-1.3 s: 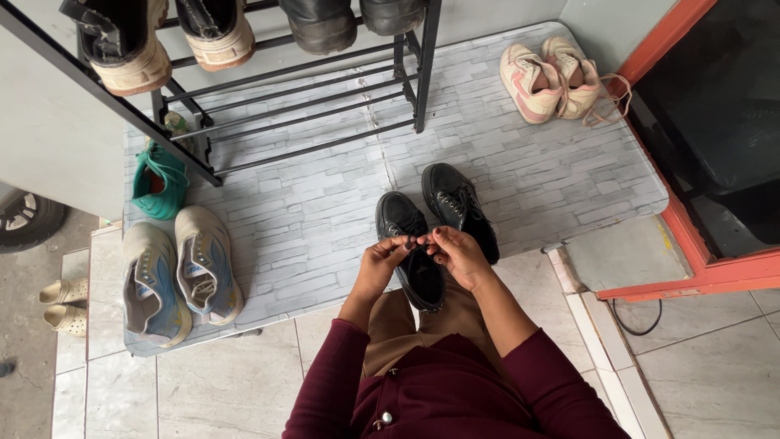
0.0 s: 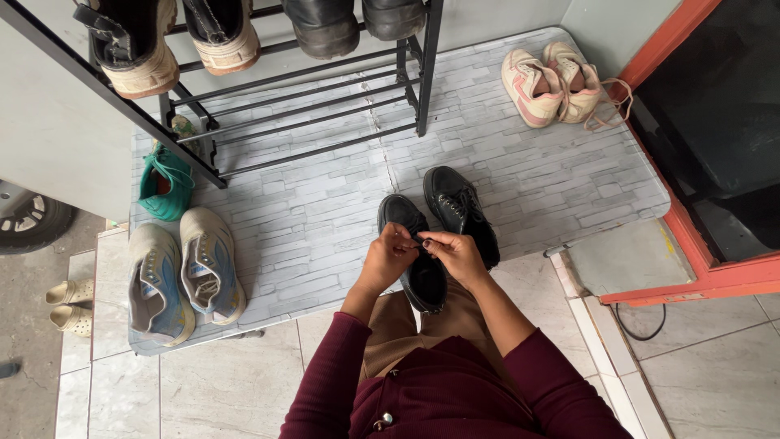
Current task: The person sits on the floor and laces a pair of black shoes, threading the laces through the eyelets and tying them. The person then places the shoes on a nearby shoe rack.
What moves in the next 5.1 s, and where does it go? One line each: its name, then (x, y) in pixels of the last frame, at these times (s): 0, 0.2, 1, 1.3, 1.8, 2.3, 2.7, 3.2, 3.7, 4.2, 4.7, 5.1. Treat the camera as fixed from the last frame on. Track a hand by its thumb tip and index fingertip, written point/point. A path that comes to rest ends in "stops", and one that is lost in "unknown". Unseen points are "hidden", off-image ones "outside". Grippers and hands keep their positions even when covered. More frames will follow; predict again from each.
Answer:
left hand: (417, 251)/(407, 238) (418, 250)/(408, 236) (416, 251)/(411, 232) (409, 242)/(413, 229) (411, 247)/(416, 241) (400, 243)/(405, 237) (402, 244)/(406, 239) (404, 244)/(409, 239) (407, 246)/(412, 239) (405, 243)/(412, 237) (391, 242)/(397, 238) (422, 282)/(387, 256)
right hand: (425, 244)/(419, 236) (424, 248)/(419, 248) (423, 247)/(423, 237) (422, 243)/(421, 236) (421, 244)/(423, 237) (431, 244)/(434, 237) (424, 251)/(421, 236) (428, 240)/(421, 237) (428, 245)/(423, 240) (425, 247)/(431, 244) (433, 253)/(439, 252) (469, 265)/(472, 251)

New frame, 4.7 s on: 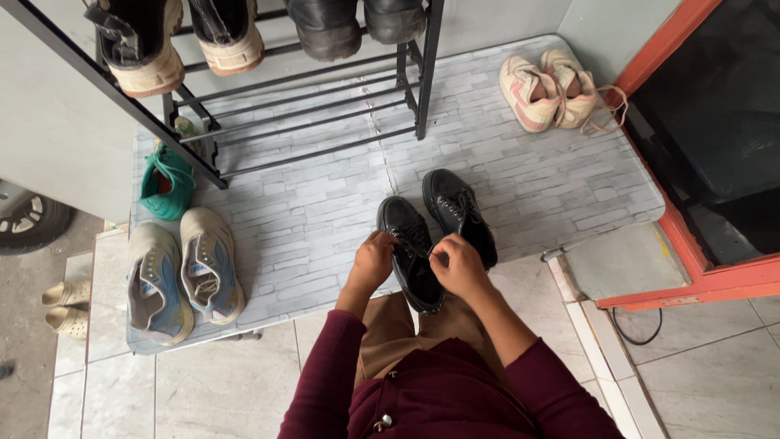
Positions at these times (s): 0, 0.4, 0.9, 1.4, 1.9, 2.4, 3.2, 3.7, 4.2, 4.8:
black lace-up shoe: (411, 254) (410, 253) (402, 241) (372, 228) (372, 228) (372, 228) (372, 228) (371, 220) (366, 201) (333, 82)
black lace-up shoe: (459, 217) (458, 221) (445, 222) (431, 227) (396, 132) (388, 65) (384, 55) stops
left hand: (389, 243)/(395, 240) (420, 283)/(385, 257) (394, 274)/(380, 241) (389, 244)/(369, 218) (404, 183)/(380, 158) (383, 90)/(366, 74) (360, 134)/(347, 113) (379, 248)/(352, 236) (372, 243)/(349, 221) (337, 110)/(315, 97)
right hand: (431, 254)/(437, 253) (466, 265)/(469, 252) (445, 268)/(454, 259) (437, 264)/(448, 253) (415, 190)/(421, 181) (391, 93)/(399, 76) (397, 129)/(407, 95) (392, 244)/(396, 232) (390, 243)/(394, 214) (356, 107)/(362, 81)

